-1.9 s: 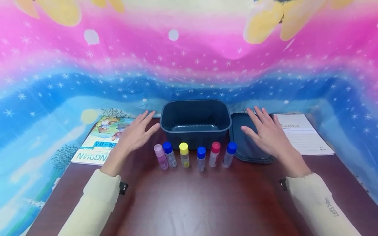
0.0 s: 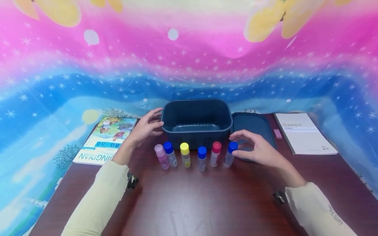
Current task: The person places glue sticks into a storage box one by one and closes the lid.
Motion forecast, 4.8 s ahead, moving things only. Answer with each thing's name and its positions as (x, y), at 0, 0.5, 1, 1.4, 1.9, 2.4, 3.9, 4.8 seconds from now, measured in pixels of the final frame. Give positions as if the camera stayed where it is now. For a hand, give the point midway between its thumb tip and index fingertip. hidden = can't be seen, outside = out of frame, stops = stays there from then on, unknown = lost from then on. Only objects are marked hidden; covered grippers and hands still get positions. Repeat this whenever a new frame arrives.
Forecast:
blue-capped glue stick: (230, 154) (231, 154) (232, 152) (236, 144) (242, 125) (243, 111) (203, 106) (192, 115)
right hand: (234, 144) (234, 147) (237, 143) (245, 135) (255, 116) (259, 101) (208, 96) (193, 108)

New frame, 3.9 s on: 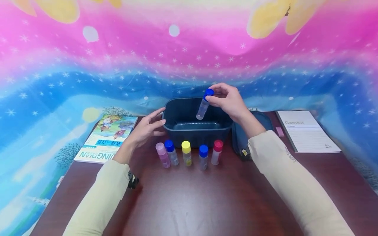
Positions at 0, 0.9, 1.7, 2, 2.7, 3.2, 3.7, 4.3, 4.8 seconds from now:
blue-capped glue stick: (205, 104) (193, 114) stops
right hand: (209, 94) (194, 106) (193, 109) (195, 107) (213, 100) (220, 110) (220, 126) (217, 142) (215, 149)

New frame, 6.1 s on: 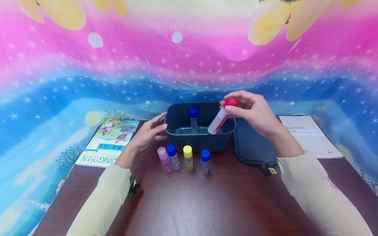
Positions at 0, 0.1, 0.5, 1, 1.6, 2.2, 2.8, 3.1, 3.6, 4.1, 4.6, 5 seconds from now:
red-capped glue stick: (222, 116) (219, 114) (210, 114) (205, 117) stops
blue-capped glue stick: (205, 162) (205, 162) (205, 162) (205, 162) (205, 162) (205, 162) (205, 162) (205, 162) (205, 162) (205, 162) (207, 158) (211, 145)
right hand: (226, 104) (223, 102) (211, 103) (204, 107) (202, 113) (206, 106) (206, 122) (206, 131) (203, 149) (202, 159) (204, 154) (210, 134)

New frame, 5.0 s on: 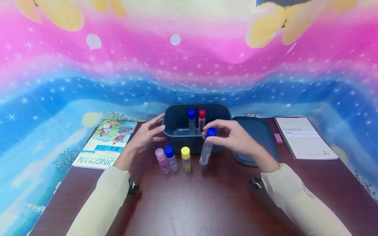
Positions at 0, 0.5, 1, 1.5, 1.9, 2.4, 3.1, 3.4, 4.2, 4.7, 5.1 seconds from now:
blue-capped glue stick: (209, 146) (206, 121) (200, 115) (191, 120) (187, 123) (185, 126) stops
right hand: (208, 135) (211, 109) (203, 104) (188, 110) (182, 118) (181, 123) (181, 121) (183, 114) (188, 128) (183, 150) (182, 156)

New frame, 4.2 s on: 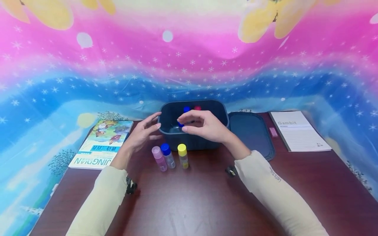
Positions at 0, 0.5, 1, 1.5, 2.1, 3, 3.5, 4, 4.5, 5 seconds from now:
yellow-capped glue stick: (183, 156) (183, 156) (183, 156) (185, 151) (191, 127) (197, 115) (193, 121) stops
right hand: (183, 125) (179, 147) (178, 153) (181, 144) (196, 114) (196, 105) (191, 117) (189, 120) (192, 115) (185, 120)

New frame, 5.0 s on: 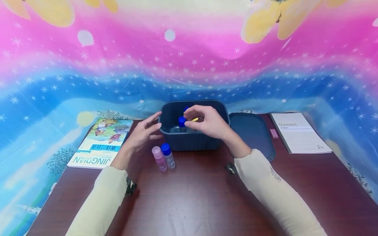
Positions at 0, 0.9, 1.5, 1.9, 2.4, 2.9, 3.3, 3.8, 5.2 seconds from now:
blue-capped glue stick: (168, 156) (168, 156) (171, 154) (177, 138) (192, 112) (195, 119) (194, 123) (194, 127) (194, 127)
right hand: (186, 120) (166, 151) (168, 148) (178, 127) (198, 99) (194, 113) (194, 121) (194, 126) (159, 146)

